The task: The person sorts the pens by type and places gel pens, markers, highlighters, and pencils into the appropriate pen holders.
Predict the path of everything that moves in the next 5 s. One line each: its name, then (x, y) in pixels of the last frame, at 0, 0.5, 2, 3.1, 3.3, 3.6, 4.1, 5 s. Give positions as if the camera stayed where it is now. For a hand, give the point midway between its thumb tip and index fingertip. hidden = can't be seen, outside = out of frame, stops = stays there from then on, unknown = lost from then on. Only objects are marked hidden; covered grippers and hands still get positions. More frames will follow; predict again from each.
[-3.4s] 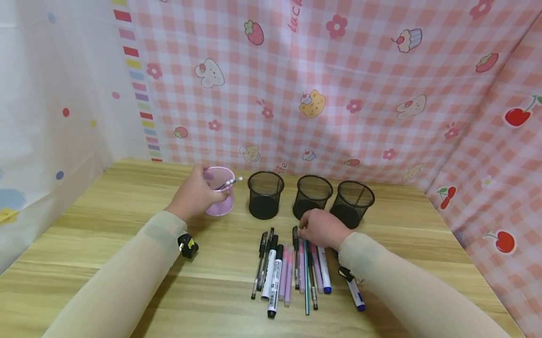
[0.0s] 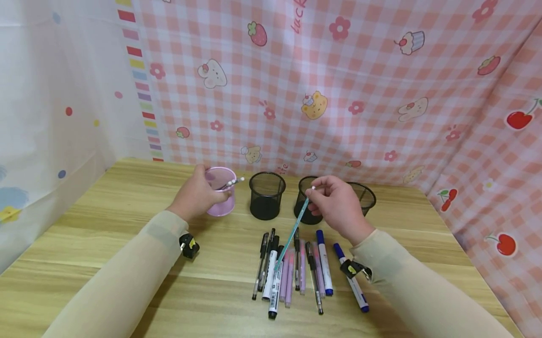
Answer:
teal pencil: (294, 230) (287, 208) (253, 173) (242, 178) (240, 179) (239, 179) (237, 180) (234, 181)
right hand: (305, 189) (309, 176) (279, 160) (261, 169) (259, 171) (257, 172) (254, 174) (257, 176)

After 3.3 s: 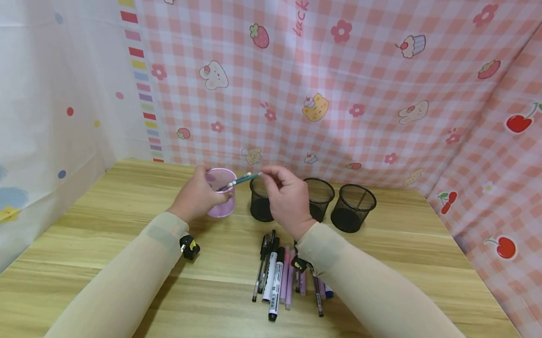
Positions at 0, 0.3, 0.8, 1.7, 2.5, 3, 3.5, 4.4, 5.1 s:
right hand: (260, 172) (258, 173) (255, 175) (258, 178) (287, 175) (309, 174) (322, 181) (334, 237) (335, 256)

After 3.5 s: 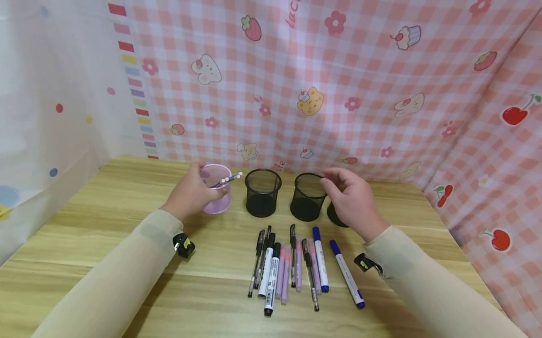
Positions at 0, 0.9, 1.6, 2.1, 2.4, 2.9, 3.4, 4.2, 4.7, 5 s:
left hand: (218, 175) (217, 174) (214, 167) (263, 194) (276, 192) (271, 181) stops
right hand: (318, 176) (330, 233) (331, 251) (329, 251) (327, 251) (326, 252) (325, 252) (325, 251) (327, 251) (328, 247)

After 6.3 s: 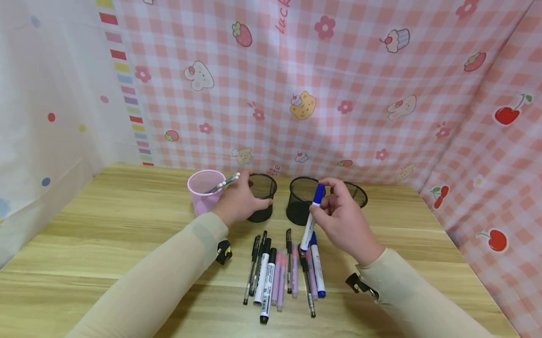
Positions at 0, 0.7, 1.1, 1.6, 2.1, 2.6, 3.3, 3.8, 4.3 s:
white marker with blue cap: (312, 218) (300, 181) (291, 175) (281, 178) (269, 184) (265, 189) (263, 193) (264, 193) (267, 190)
right hand: (312, 195) (311, 169) (302, 165) (291, 169) (280, 174) (271, 179) (266, 185) (272, 185) (289, 200)

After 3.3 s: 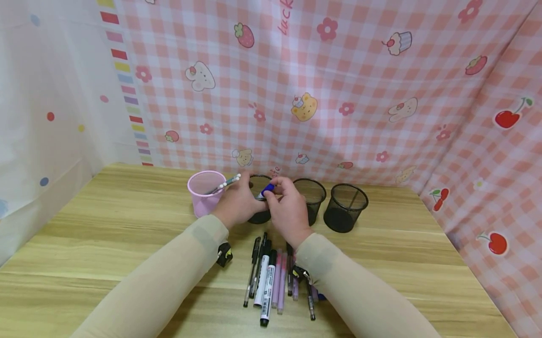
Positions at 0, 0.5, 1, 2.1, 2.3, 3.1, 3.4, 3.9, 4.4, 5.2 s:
white marker with blue cap: (321, 271) (321, 271) (321, 271) (319, 266) (320, 267) (320, 267) (321, 267) (321, 258) (315, 243) (300, 198)
right hand: (267, 186) (273, 187) (290, 202) (309, 237) (311, 239) (311, 241) (311, 241) (312, 229) (310, 213) (312, 179)

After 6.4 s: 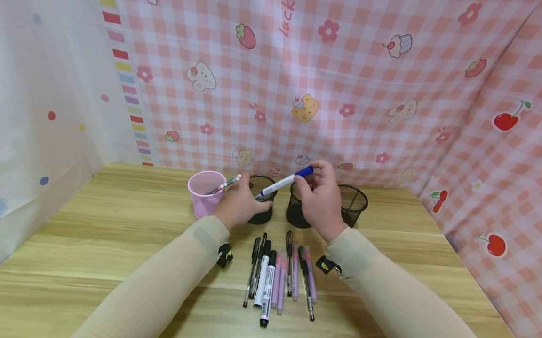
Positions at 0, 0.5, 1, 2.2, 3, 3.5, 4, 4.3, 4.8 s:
white marker with blue cap: (287, 180) (280, 185) (275, 188) (268, 192) stops
right hand: (300, 170) (291, 174) (286, 177) (276, 186) (270, 215) (264, 240) (262, 245) (262, 247) (267, 248)

